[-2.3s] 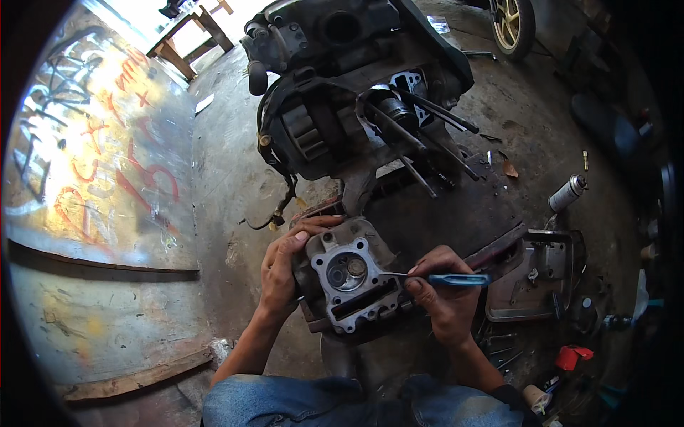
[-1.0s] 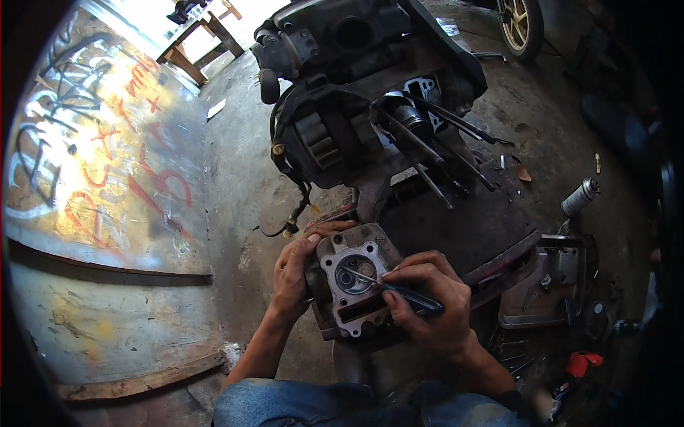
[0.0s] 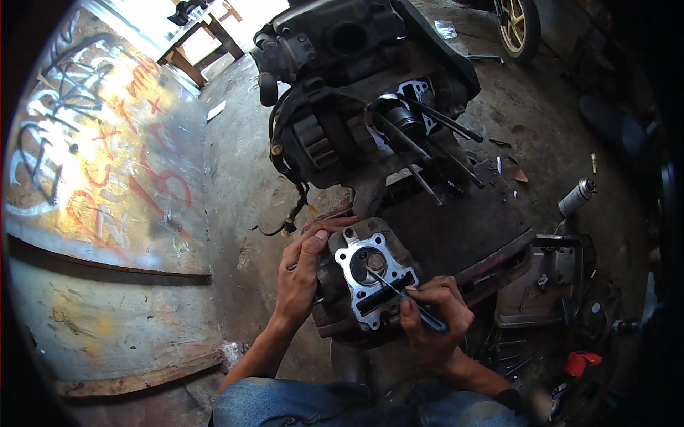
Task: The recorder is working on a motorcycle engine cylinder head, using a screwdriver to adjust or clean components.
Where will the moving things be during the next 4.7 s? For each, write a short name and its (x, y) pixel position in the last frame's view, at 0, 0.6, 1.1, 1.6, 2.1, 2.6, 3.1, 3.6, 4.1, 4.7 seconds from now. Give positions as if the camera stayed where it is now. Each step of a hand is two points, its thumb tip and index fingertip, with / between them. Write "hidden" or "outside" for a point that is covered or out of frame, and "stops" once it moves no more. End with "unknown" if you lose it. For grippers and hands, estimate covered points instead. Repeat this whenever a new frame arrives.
metal engine cylinder head: (366, 273) (369, 270) (364, 266) (362, 270) (370, 259) (377, 261) (407, 258) (402, 269) stops
blue-handled screwdriver: (409, 301) (447, 277) (602, 260) (415, 309) (433, 311) (401, 297) (425, 323) (419, 333) (410, 325) (411, 330)
left hand: (320, 231)/(350, 230) (323, 228)/(351, 225) (327, 273)/(342, 215) (348, 235)/(346, 219) (335, 208)/(332, 187) (341, 228)/(345, 230) (382, 228)/(387, 221) (398, 228)/(397, 219) (396, 225)/(394, 217) (394, 223)/(393, 217)
right hand: (395, 298)/(408, 292) (441, 276)/(446, 270) (611, 277)/(604, 228) (404, 311)/(397, 279) (424, 321)/(430, 294) (401, 307)/(394, 272) (411, 322)/(409, 289) (409, 330)/(408, 302) (402, 330)/(400, 293) (402, 333)/(402, 295)

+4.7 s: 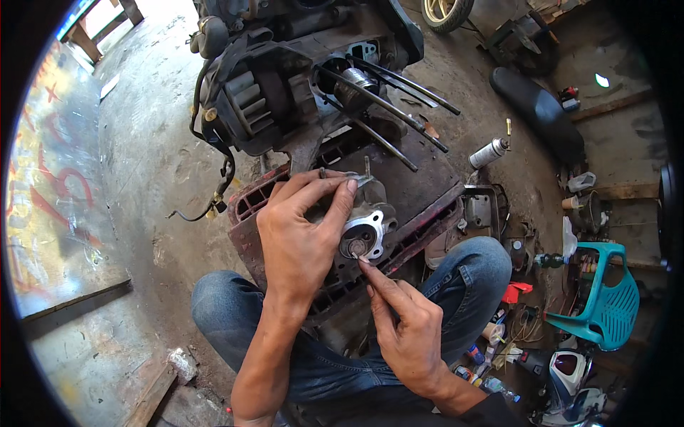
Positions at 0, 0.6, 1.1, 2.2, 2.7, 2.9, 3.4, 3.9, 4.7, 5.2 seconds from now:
metal engine cylinder head: (359, 227) (341, 228) (325, 232) (329, 230) (332, 230) (330, 228) stops
blue-handled screwdriver: (381, 288) (375, 288) (349, 292) (351, 292) (355, 292) (352, 287) stops
left hand: (347, 186)/(341, 180) (325, 181)/(321, 179) (301, 189)/(305, 186) (314, 189)/(316, 184) (316, 188)/(316, 183) (314, 187)/(314, 181) (318, 185)/(317, 179) (317, 181)/(316, 176) stops
right hand: (370, 293)/(364, 257) (366, 289)/(362, 258) (339, 296)/(330, 266) (346, 296)/(338, 263) (346, 295)/(340, 261) (346, 292)/(340, 258) (347, 289)/(341, 255) (345, 283)/(338, 252) (342, 277)/(334, 249) (338, 279)/(334, 249)

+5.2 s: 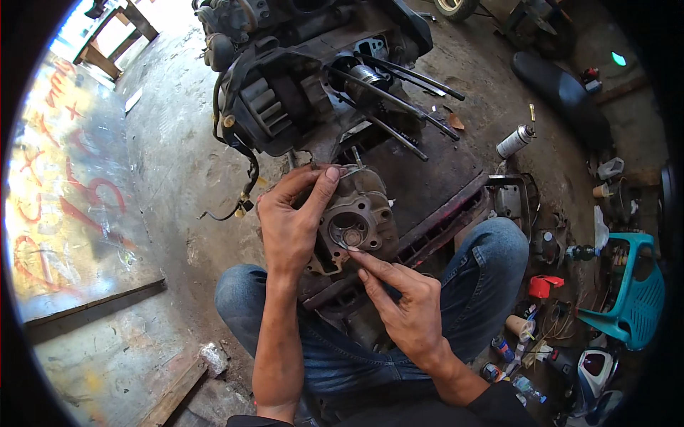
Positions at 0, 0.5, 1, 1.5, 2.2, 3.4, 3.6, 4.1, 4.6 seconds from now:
blue-handled screwdriver: (372, 275) (361, 270) (355, 259) (357, 257) (360, 267) (368, 271) (375, 270) (362, 260) (362, 260)
left hand: (331, 175)/(332, 172) (326, 174)/(326, 174) (322, 169)/(324, 174) (323, 167)/(324, 170) (325, 171)/(324, 173) (323, 165)/(323, 170) (323, 170)/(322, 175) stops
right hand: (359, 272)/(354, 243) (351, 270)/(347, 241) (346, 266)/(343, 236) (346, 259)/(346, 229) (349, 265)/(348, 237) (351, 264)/(352, 235) (359, 262)/(360, 230) (347, 255)/(346, 226) (347, 256)/(347, 222)

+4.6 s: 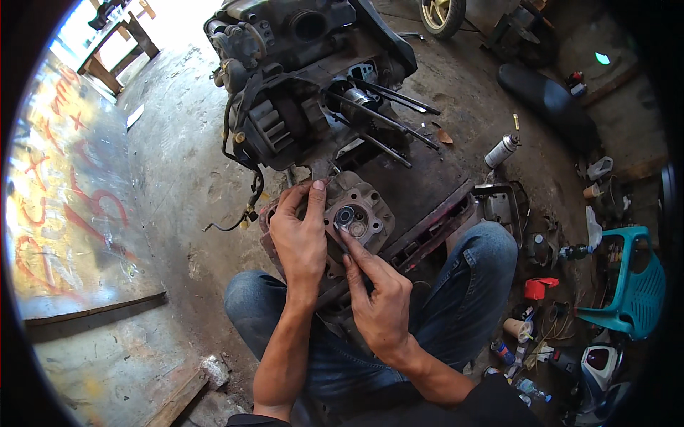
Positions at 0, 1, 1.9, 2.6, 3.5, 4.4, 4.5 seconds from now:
metal engine cylinder head: (352, 219) (367, 237) (353, 249) (324, 272) (317, 279) (321, 314) (319, 314)
blue-handled screwdriver: (359, 262) (396, 211) hidden (379, 268) (387, 309) (417, 301) (413, 305)
left hand: (317, 184)/(318, 190) (337, 210)/(354, 218) (302, 232)/(319, 229) (284, 265)/(277, 228) (279, 268)/(277, 250) (284, 332)/(266, 315) (284, 332)/(266, 315)
right hand: (346, 259)/(345, 227) (398, 216)/(386, 210) (391, 237)/(378, 231) (365, 289)/(356, 259) (352, 325)/(359, 270) (404, 321)/(399, 292) (403, 321)/(397, 293)

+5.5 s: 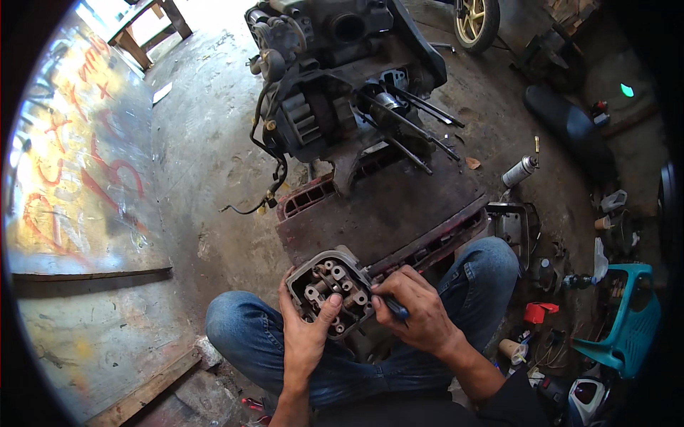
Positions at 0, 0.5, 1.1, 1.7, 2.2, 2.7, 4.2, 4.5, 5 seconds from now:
metal engine cylinder head: (330, 292) (340, 276) (341, 276) (326, 274) (325, 274) (325, 274) (321, 275) (326, 278) (331, 275)
blue-handled screwdriver: (388, 301) (405, 302) (397, 292) (378, 293) (377, 292) (388, 308) (386, 309) (389, 315) (381, 322)
left hand: (339, 297)/(297, 271) (354, 292)/(304, 242) (354, 293)/(303, 240) (335, 283)/(288, 240) (337, 282)/(288, 240) (337, 282)/(285, 244) (331, 283)/(276, 242) (339, 287)/(280, 243) (347, 289)/(284, 241)
right hand: (372, 302)/(378, 293) (392, 304)/(397, 293) (388, 299)/(392, 289) (369, 298)/(375, 289) (369, 316)/(375, 297) (369, 314)/(381, 290) (371, 304)/(371, 298) (372, 305)/(372, 304) (368, 308)/(369, 306)

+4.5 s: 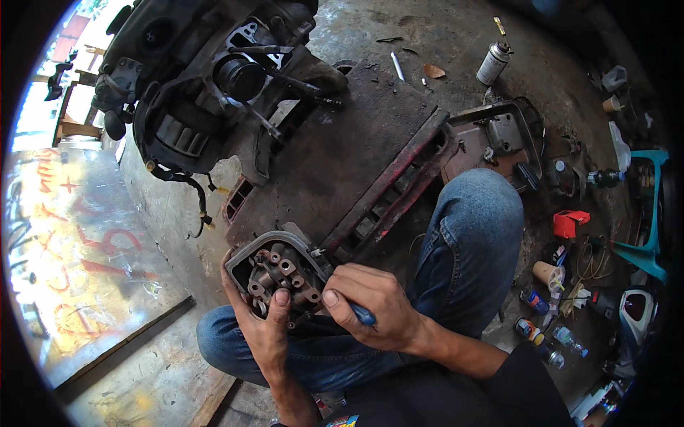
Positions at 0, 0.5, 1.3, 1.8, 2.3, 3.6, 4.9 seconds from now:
metal engine cylinder head: (278, 275) (278, 274) (281, 272) (286, 268) (268, 260) (260, 234) (264, 233)
blue-handled screwdriver: (347, 304) (339, 315) (349, 316) (367, 287) (400, 245) (378, 244) (311, 239)
left hand: (285, 287)/(228, 255) (292, 287)/(228, 253) (299, 286)/(235, 251) (299, 282)/(242, 237) (306, 282)/(243, 229) (290, 259)/(215, 202) (231, 211)/(239, 188)
right hand: (321, 299)/(325, 295) (317, 304)/(321, 300) (325, 309)/(333, 301) (342, 291)/(349, 290) (402, 228)/(387, 254) (373, 244)/(374, 225) (287, 237)/(298, 229)

